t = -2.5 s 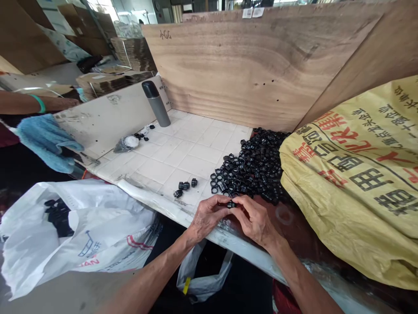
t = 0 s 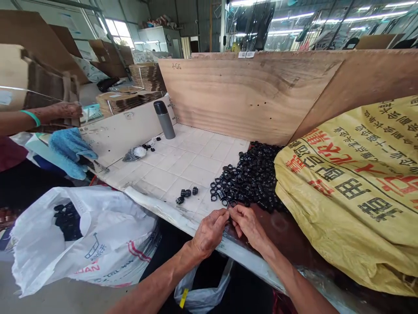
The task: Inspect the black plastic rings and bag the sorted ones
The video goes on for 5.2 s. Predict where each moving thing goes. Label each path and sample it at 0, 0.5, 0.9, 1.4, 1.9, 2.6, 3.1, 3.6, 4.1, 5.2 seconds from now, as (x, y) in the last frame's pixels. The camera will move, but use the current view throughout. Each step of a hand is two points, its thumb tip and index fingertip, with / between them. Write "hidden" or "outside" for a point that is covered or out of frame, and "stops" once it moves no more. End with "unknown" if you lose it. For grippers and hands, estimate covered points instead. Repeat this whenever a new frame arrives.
left hand: (226, 222)/(232, 216) (209, 205)/(211, 197) (223, 210)/(223, 203) (222, 210)/(225, 204) (223, 214)/(228, 205) (225, 213)/(226, 207) (225, 214)/(227, 208) (224, 211)/(224, 206) stops
right hand: (230, 206)/(234, 223) (247, 207)/(246, 203) (242, 208)/(242, 206) (234, 211)/(233, 208) (231, 211)/(229, 206) (229, 210)/(231, 200) (230, 210)/(229, 212) (229, 211)/(228, 209) (229, 210)/(229, 213) (228, 210)/(226, 207)

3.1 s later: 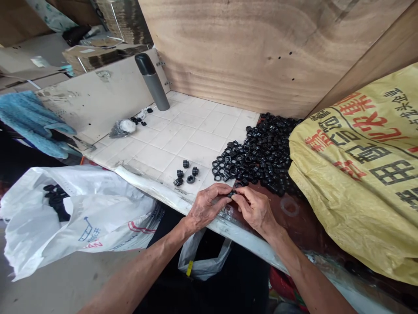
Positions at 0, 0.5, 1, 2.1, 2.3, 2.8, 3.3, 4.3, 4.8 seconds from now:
black plastic ring: (232, 193) (232, 193) (230, 191) (229, 191) (230, 194) (231, 194) (217, 189) (191, 180) (191, 180)
left hand: (231, 200)/(233, 193) (230, 197)/(230, 191) (228, 196)/(230, 190) (229, 194)/(231, 191) (228, 199)/(233, 193) (228, 199)/(231, 194) (202, 187)/(210, 176) (236, 200)/(239, 199) (233, 201)/(236, 192)
right hand: (237, 195)/(234, 197) (236, 197)/(234, 194) (235, 196)/(235, 198) (234, 196)/(232, 191) (233, 194)/(233, 194) (233, 196)/(233, 195) (280, 186)/(280, 178) (257, 195)/(253, 192) (259, 194)/(258, 193)

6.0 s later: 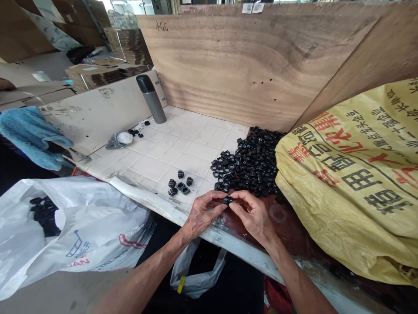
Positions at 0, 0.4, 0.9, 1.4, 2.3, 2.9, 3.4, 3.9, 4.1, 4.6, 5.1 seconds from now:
black plastic ring: (227, 200) (227, 203) (227, 203) (228, 200) (227, 202) (225, 198) (224, 200) (222, 201) (227, 202) (207, 199) (188, 196)
right hand: (232, 204)/(232, 198) (233, 202)/(230, 199) (234, 202)/(233, 211) (232, 204)/(231, 208) (235, 198)/(231, 202) (231, 202)/(228, 200) unknown

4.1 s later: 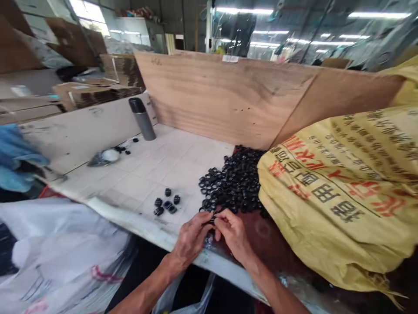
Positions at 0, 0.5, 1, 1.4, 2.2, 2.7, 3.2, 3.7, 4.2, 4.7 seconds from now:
black plastic ring: (212, 220) (193, 218) (174, 216) stops
black plastic ring: hidden (199, 212) (204, 216) (201, 217) (206, 220) stops
left hand: (206, 226)/(211, 217) (185, 224)/(190, 215) (203, 223)/(207, 214) (202, 222)/(204, 217) (206, 227)/(206, 216) stops
right hand: (214, 218)/(213, 221) (218, 217)/(220, 223) (219, 220)/(213, 214) (220, 217)/(221, 215) (214, 223)/(210, 220) (213, 222)/(210, 221) (213, 223)/(209, 221) (212, 224)/(209, 214) (213, 222)/(215, 232) (210, 226)/(214, 232)

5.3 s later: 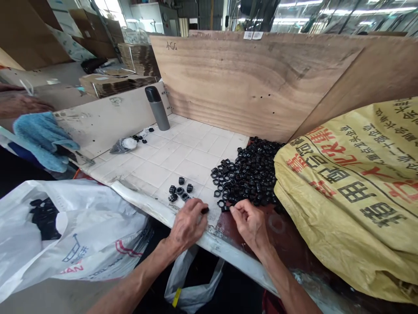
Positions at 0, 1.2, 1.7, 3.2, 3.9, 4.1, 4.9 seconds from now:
black plastic ring: (204, 210) (186, 198) stops
left hand: (204, 212)/(209, 205) (217, 210)/(224, 203) (221, 213)/(221, 207) stops
right hand: (234, 210)/(236, 212) (241, 207)/(235, 198) (238, 205)/(239, 204) (227, 213)/(226, 210) (228, 210)/(227, 218) (227, 212)/(229, 222) (225, 213)/(225, 212)

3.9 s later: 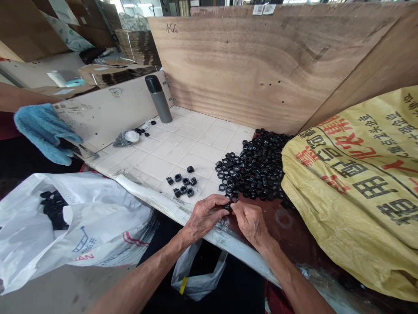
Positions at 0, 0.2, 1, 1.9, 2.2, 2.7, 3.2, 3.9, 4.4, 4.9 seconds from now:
black plastic ring: (229, 207) (228, 205) (227, 204) (190, 192) stops
left hand: (228, 212)/(229, 204) (227, 210)/(228, 202) (226, 211)/(227, 203) (224, 205)/(227, 204) (218, 205)/(225, 202) (221, 206)/(225, 201) (224, 211)/(226, 199) stops
right hand: (234, 205)/(232, 213) (232, 208)/(234, 217) (230, 208)/(230, 207) (244, 204)/(234, 196) (242, 208)/(234, 197) (237, 203)/(236, 201) (233, 204)/(231, 199) (232, 204)/(231, 203) (232, 206)/(227, 203) (234, 206)/(230, 194)

